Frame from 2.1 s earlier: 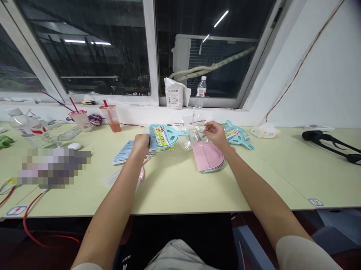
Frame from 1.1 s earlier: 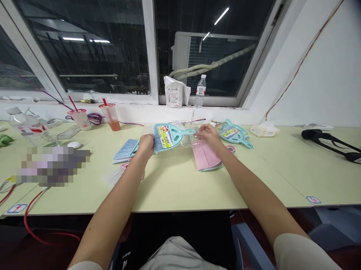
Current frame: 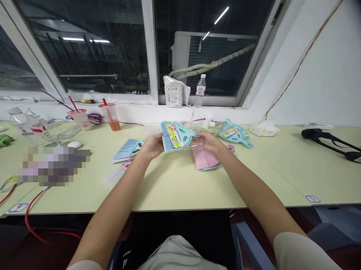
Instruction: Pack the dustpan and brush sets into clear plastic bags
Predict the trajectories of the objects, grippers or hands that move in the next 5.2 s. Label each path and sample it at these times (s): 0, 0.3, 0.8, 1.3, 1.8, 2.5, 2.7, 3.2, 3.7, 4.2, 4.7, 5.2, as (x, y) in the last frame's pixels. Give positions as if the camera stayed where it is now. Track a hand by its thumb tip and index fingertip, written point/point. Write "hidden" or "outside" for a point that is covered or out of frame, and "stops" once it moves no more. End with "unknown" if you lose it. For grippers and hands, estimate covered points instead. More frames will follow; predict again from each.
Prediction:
blue dustpan and brush set with label: (177, 137) (179, 138) (182, 137) (179, 131) (181, 148) (183, 156) (183, 155) (183, 157) (183, 153) (183, 155) (184, 159) (182, 154)
clear plastic bag: (184, 138) (183, 139) (180, 138) (179, 133) (181, 147) (183, 153) (183, 154) (183, 155) (183, 152) (183, 153) (183, 157) (182, 151)
left hand: (163, 133)/(167, 133) (165, 136)/(166, 135) (164, 138)/(161, 136) (165, 129)/(164, 131) (168, 138)/(166, 136) (169, 138)/(168, 138) (169, 141)/(167, 140) (175, 141)/(167, 144) (173, 141)/(166, 139) (172, 141)/(166, 139) (176, 143)/(170, 139) (172, 141)/(166, 138)
right hand: (195, 134)/(194, 131) (198, 131)/(197, 131) (201, 132)/(200, 133) (199, 135)/(196, 131) (200, 135)/(201, 133) (195, 143)/(196, 140) (195, 138)/(198, 140) (190, 142)/(198, 139) (196, 139)/(196, 136) (195, 142)/(190, 139) (182, 147)/(180, 150) (191, 143)/(189, 144)

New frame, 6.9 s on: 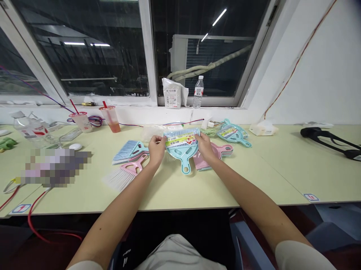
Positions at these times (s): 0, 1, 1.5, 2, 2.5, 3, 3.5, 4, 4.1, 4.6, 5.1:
blue dustpan and brush set with label: (183, 146) (182, 146) (183, 144) (180, 136) (185, 131) (197, 133) stops
clear plastic bag: (183, 143) (182, 144) (183, 142) (179, 135) (184, 131) (196, 133) stops
pink brush with white bristles: (126, 173) (126, 173) (126, 173) (126, 173) (126, 173) (126, 173) (126, 173) (126, 173) (126, 173) (126, 173) (133, 179)
left hand: (166, 136)/(163, 140) (164, 140)/(164, 149) (168, 135)/(169, 142) (172, 138)/(171, 137) (181, 144)/(176, 141) (181, 153)/(180, 152) (181, 153)/(180, 153) (181, 153)/(179, 152) (180, 153)/(179, 152) (179, 152)/(179, 152) (144, 159)/(143, 159)

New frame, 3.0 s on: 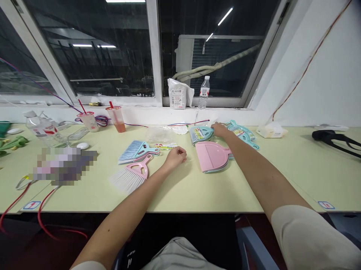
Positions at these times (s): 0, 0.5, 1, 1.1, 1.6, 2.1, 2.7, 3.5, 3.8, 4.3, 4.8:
pink brush with white bristles: (134, 173) (134, 173) (134, 173) (134, 173) (134, 173) (139, 179) (159, 169) (170, 150) (173, 163) (175, 171) (175, 177)
pink dustpan: (212, 156) (212, 156) (212, 156) (212, 156) (212, 156) (212, 156) (213, 156) (186, 166) (172, 156) (176, 175) (177, 180)
left hand: (187, 154)/(186, 154) (187, 154)/(185, 154) (186, 154)/(185, 154) (186, 154)/(185, 153) (184, 153)/(184, 154) (149, 159)/(149, 159) (169, 169)/(174, 171) (185, 153)/(191, 149) (189, 162)/(191, 163) (189, 163)/(193, 163) (186, 166)/(187, 164)
right hand: (216, 133)/(211, 129) (216, 134)/(212, 129) (215, 134)/(213, 130) (216, 134)/(214, 130) (215, 135)/(214, 127) (199, 140)/(194, 142) (230, 155)/(224, 149) (202, 156)/(198, 154) (193, 163)/(188, 158) (192, 168)/(185, 164) (191, 165)/(185, 163)

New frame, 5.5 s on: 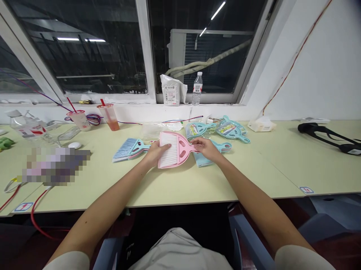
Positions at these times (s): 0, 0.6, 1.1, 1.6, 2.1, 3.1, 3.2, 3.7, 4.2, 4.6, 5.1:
pink brush with white bristles: (177, 149) (178, 149) (177, 150) (175, 160) (173, 169) (175, 168) (175, 168) (177, 167) (177, 165) stops
pink dustpan: (178, 152) (179, 152) (178, 153) (176, 163) (173, 172) (175, 171) (175, 171) (177, 169) (178, 168) stops
yellow printed label card: (160, 143) (160, 143) (160, 143) (160, 143) (160, 143) (161, 142) (161, 142) (165, 150) (169, 166) stops
left hand: (173, 143)/(171, 142) (173, 144)/(171, 142) (172, 143)/(171, 142) (155, 137)/(157, 137) (168, 148)/(172, 151) (172, 148)/(170, 152) (169, 147)/(169, 152) (169, 152)/(174, 152) (171, 166)/(175, 158) (173, 174)/(176, 158) (172, 173)/(175, 157)
right hand: (194, 147)/(190, 144) (190, 150)/(193, 154) (190, 151)/(193, 154) unknown

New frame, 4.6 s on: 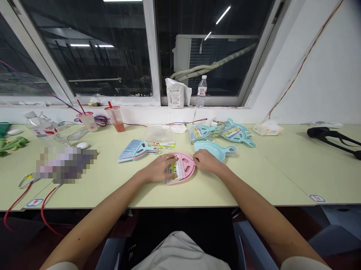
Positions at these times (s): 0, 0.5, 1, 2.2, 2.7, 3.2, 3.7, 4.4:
pink brush with white bristles: (181, 167) (180, 165) (180, 165) (179, 165) (181, 167) (174, 171) (159, 159) (162, 161)
pink dustpan: (182, 170) (180, 167) (181, 168) (179, 167) (180, 172) (174, 176) (159, 163) (162, 164)
yellow printed label card: (175, 169) (175, 166) (174, 167) (172, 165) (169, 169) (167, 173) (153, 165) (157, 167)
clear plastic bag: hidden hidden hidden (165, 132) (198, 139) (203, 143) (199, 148) (193, 150)
left hand: (176, 176)/(179, 160) (175, 175)/(178, 159) (175, 173)/(179, 158) (165, 154)/(168, 156) (193, 172)/(194, 160) (192, 168)/(185, 170) (173, 155)/(168, 157) (175, 156)/(171, 157)
right hand: (195, 159)/(197, 165) (195, 158)/(196, 165) (194, 158)/(196, 165) (171, 128)/(175, 128) (209, 136)/(215, 138) (214, 137)/(219, 140) (207, 140)/(214, 144) (200, 145)/(205, 147)

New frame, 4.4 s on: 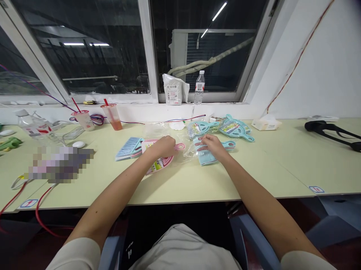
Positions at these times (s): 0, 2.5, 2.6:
pink brush with white bristles: (161, 157) (169, 166) (170, 166)
pink dustpan: (161, 161) (170, 169) (170, 169)
yellow printed label card: (156, 164) (163, 168) (163, 168)
left hand: (174, 152)/(170, 153) (162, 159)/(160, 159) (156, 157)/(153, 160)
right hand: (199, 140)/(204, 143) (201, 151)/(205, 147) (199, 149)/(205, 145)

